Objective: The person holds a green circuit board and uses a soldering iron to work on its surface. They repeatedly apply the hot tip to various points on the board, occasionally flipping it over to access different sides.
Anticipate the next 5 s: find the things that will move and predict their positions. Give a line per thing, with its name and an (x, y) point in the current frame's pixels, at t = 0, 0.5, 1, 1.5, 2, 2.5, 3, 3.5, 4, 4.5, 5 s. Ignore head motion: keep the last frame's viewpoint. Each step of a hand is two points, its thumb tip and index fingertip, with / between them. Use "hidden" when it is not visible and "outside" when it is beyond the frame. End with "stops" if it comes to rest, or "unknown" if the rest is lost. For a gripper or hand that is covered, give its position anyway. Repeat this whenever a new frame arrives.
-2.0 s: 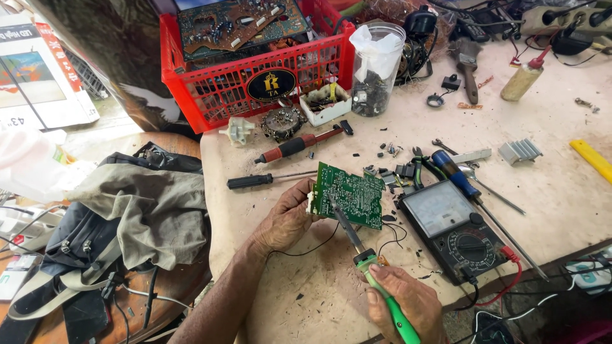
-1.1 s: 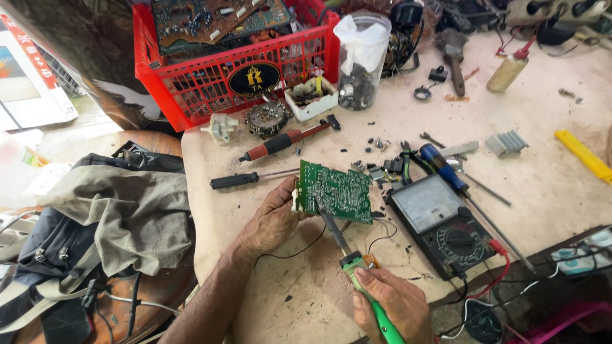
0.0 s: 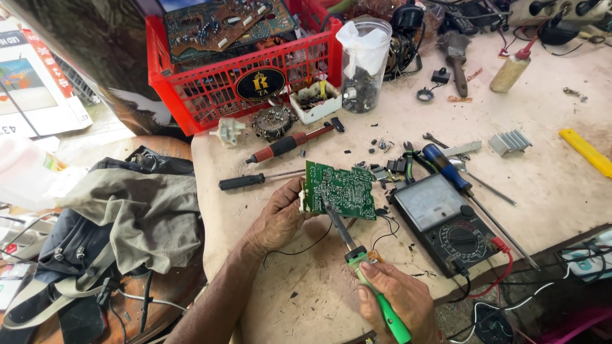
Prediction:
green circuit board: (339, 191) (339, 193) (345, 195) (349, 195) (350, 195) (351, 196) stops
green-handled soldering iron: (359, 260) (357, 262) (364, 266) (367, 259) (367, 258) (369, 261) (389, 265) (373, 267) (373, 267) (372, 264) (382, 260)
left hand: (308, 198)/(324, 185) (308, 200)/(322, 180) (309, 199)/(324, 193) (322, 208)/(329, 206) (308, 198)/(315, 211) (312, 203)/(317, 217) (307, 207)/(314, 215) stops
right hand: (362, 291)/(363, 268) (359, 294)/(361, 267) (368, 296)/(368, 270) (370, 292)/(371, 266) (371, 290)/(374, 264) (373, 292)/(376, 267) (390, 280)/(389, 278) (376, 290)/(382, 271) (377, 291)/(382, 272) (377, 288)/(381, 268) (394, 276)/(394, 256)

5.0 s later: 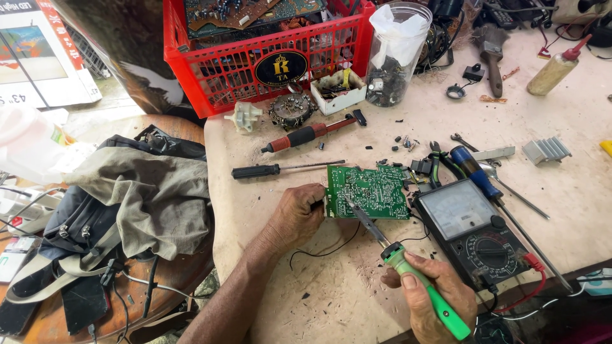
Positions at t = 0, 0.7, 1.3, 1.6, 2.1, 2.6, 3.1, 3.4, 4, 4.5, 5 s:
green-handled soldering iron: (395, 256) (388, 264) (389, 266) (388, 265) stops
right hand: (407, 274)/(407, 253) (396, 291)/(400, 267) (395, 292)/(399, 269) (395, 290)/(398, 268) stops

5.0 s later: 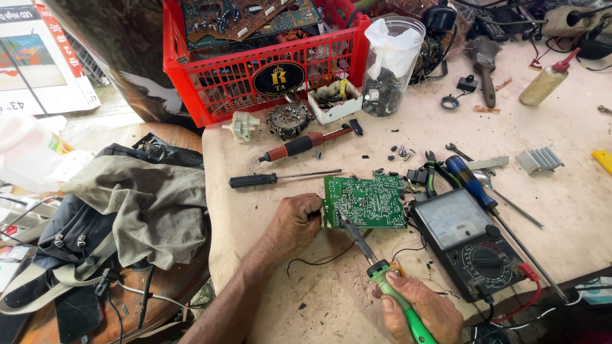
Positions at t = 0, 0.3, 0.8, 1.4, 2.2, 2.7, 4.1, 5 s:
green circuit board: (363, 203) (364, 202) (363, 203) (363, 204) (363, 201) (363, 201) (365, 196) (353, 210)
green-handled soldering iron: (381, 273) (380, 273) (380, 276) (384, 277) (379, 276) (379, 276) (412, 276) (404, 195)
left hand: (323, 210)/(323, 223) (315, 211)/(319, 225) (318, 211)/(325, 223) (318, 211)/(322, 223) (322, 208)/(322, 221) (327, 207)/(326, 221) (318, 203)/(319, 217) (363, 227)/(355, 224)
right hand: (387, 297)/(391, 276) (386, 298)/(389, 276) (385, 298)/(392, 279) (389, 305)/(396, 279) (382, 301)/(391, 281) (381, 303)/(390, 280) (402, 309)/(413, 288) (379, 231)/(397, 208)

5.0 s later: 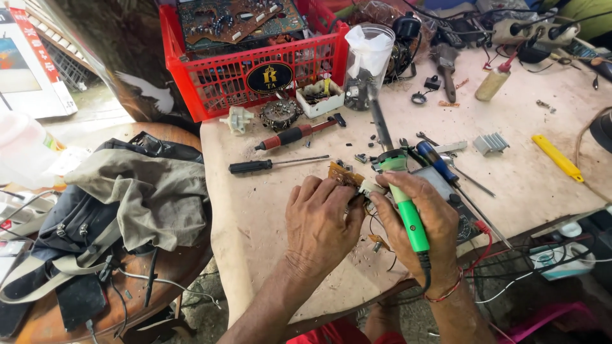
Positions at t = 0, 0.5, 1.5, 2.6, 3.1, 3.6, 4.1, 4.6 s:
green circuit board: (350, 183) (354, 181) (367, 218) (357, 210) (364, 211) stops
green-handled soldering iron: (393, 165) (403, 157) (429, 198) (428, 182) (432, 188) (431, 181) (424, 193) (429, 201)
left hand: (358, 198)/(352, 197) (363, 191)/(339, 166) (383, 227)/(361, 203) (378, 220)/(347, 197) (372, 230)/(349, 204) (369, 219)/(347, 194) (370, 223)/(346, 204) (371, 228)/(352, 208)
right hand: (373, 198)/(388, 175) (388, 184)/(399, 164) (412, 224)/(429, 213) (403, 216)/(430, 200) (407, 220)/(437, 204) (408, 214)/(436, 195) (403, 222)/(427, 209) (406, 230)/(431, 219)

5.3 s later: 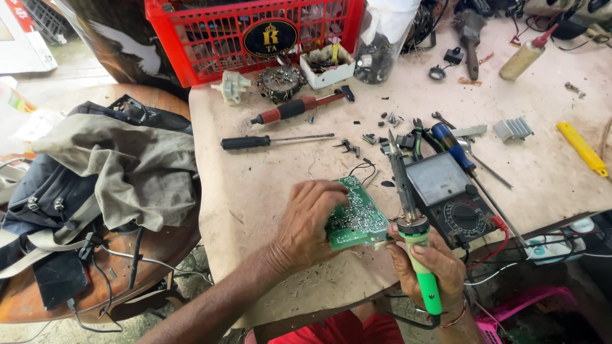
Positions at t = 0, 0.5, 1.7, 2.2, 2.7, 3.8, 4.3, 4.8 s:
green circuit board: (351, 215) (350, 218) (335, 207) (334, 207) (330, 207) (324, 194) (295, 171) (319, 191)
green-handled soldering iron: (414, 232) (412, 246) (462, 297) (445, 314) (439, 319) (471, 290) (359, 120) (375, 144)
left hand: (365, 241)/(348, 202) (363, 252)/(361, 207) (340, 235)/(352, 194) (347, 231)/(357, 192) (346, 223)/(354, 195) (332, 216)/(324, 187) (304, 176)/(282, 148) (269, 204)/(324, 208)
right hand: (391, 252)/(412, 247) (389, 263)/(411, 256) (471, 292)/(451, 259) outside/(452, 319) (456, 326)/(444, 327) (486, 297)/(449, 304) (340, 176)/(348, 133) (362, 187)/(370, 159)

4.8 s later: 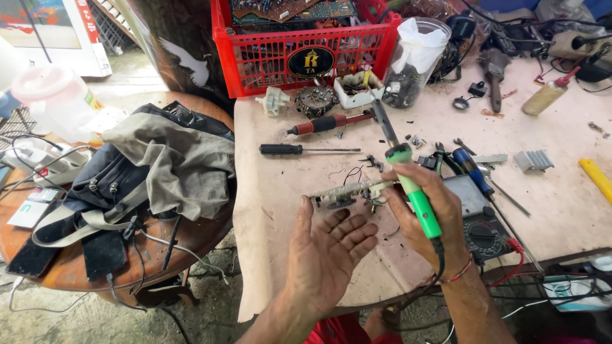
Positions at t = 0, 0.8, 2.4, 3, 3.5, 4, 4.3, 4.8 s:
green circuit board: (347, 194) (352, 214) (351, 188) (352, 191) (351, 191) (350, 191) (350, 195) (346, 199)
green-handled soldering iron: (400, 158) (445, 225) (419, 312) (418, 313) (415, 313) (412, 311) (409, 311) (408, 312)
left hand: (303, 201)/(350, 211) (383, 246)/(377, 240) (368, 205)/(364, 203) (369, 211)/(367, 205) (368, 211)/(366, 199) (368, 210)/(367, 199) (373, 214)/(348, 234) (373, 219)/(365, 210)
right hand: (385, 195)/(395, 170) (423, 246)/(440, 241) (441, 329)/(426, 312) (434, 319)/(417, 310) (432, 327)/(420, 313) (428, 330)/(417, 310) (414, 326)/(411, 312) (416, 324)/(399, 310)

